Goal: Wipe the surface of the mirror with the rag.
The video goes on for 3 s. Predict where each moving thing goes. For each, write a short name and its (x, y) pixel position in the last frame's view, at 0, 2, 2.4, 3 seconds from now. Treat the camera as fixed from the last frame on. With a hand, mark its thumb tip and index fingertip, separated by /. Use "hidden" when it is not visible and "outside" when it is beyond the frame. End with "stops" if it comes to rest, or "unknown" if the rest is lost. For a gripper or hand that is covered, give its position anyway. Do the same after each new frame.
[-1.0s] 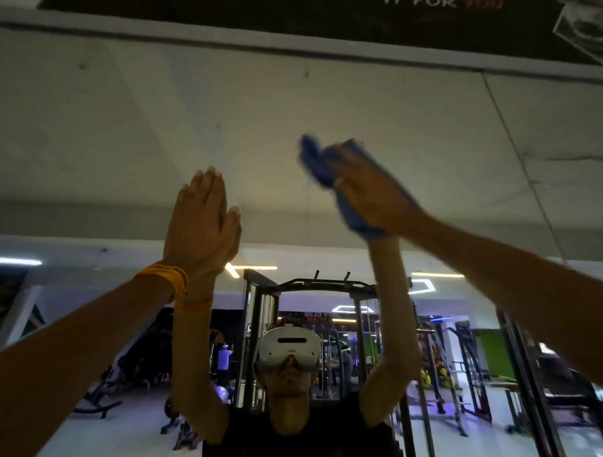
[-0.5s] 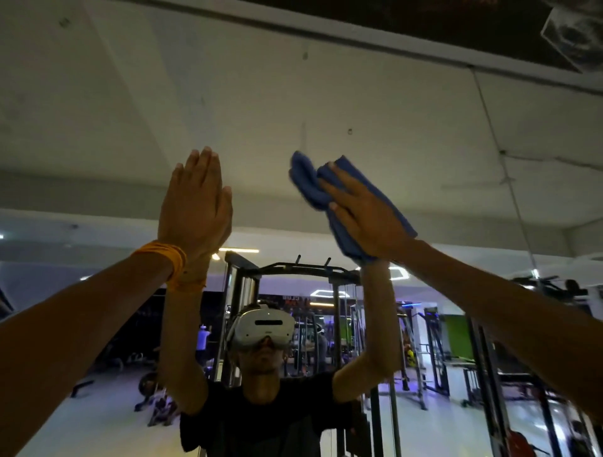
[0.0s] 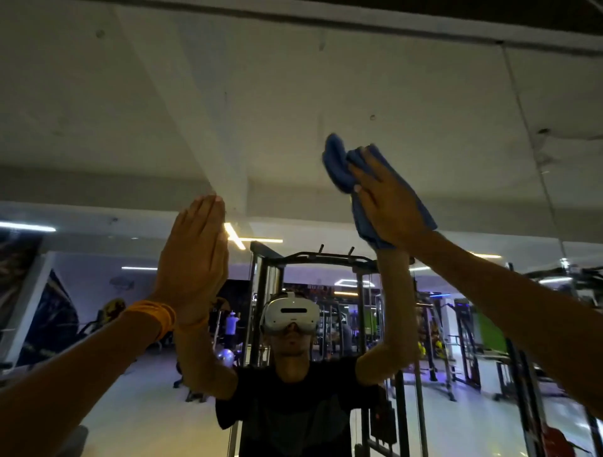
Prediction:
blue rag: hidden (589, 351) outside outside
left hand: (224, 229)/(218, 198) (476, 319)/(457, 277) (486, 421)/(467, 371) outside

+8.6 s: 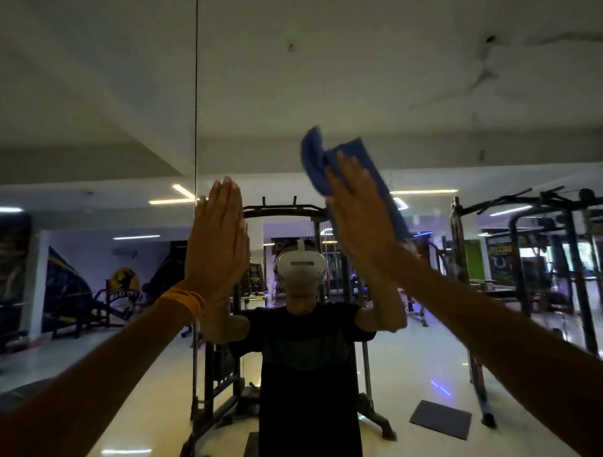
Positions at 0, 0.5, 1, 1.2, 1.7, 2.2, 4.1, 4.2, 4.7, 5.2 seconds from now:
blue rag: hidden (351, 231) (336, 321) (362, 336) (394, 385) (431, 407) (223, 259) (202, 313) (201, 227) (234, 172)

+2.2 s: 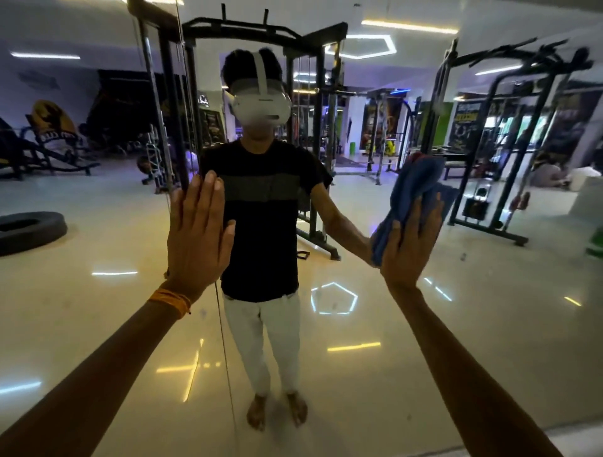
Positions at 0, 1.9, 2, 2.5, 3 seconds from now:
blue rag: (413, 207) (222, 23) (201, 100) outside outside
left hand: (230, 218)/(213, 180) (72, 123)/(30, 69) (69, 116)/(27, 62) outside outside
right hand: (403, 215)/(429, 194) (204, 31)/outside (177, 135)/(156, 97) (162, 5)/outside outside

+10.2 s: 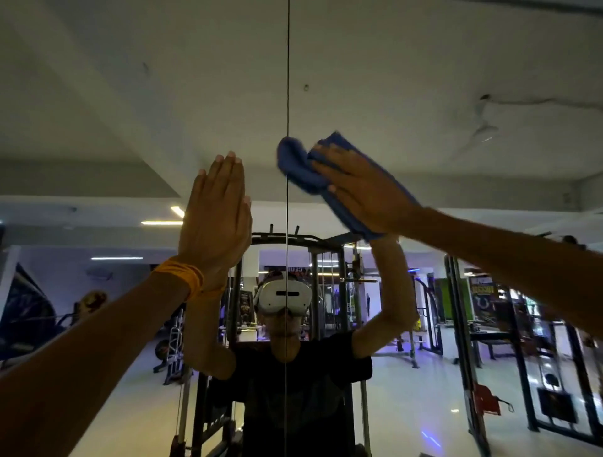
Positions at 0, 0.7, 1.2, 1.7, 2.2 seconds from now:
blue rag: (346, 183) (343, 178) (345, 275) (386, 378) outside
left hand: (246, 196)/(233, 161) (231, 217)/(219, 180) (220, 318)/(205, 274) (229, 402)/(212, 351) outside/(313, 402)
right hand: (326, 191)/(308, 164) (319, 172)/(297, 167) (329, 283)/(321, 246) (365, 395)/(358, 350) outside/(453, 435)

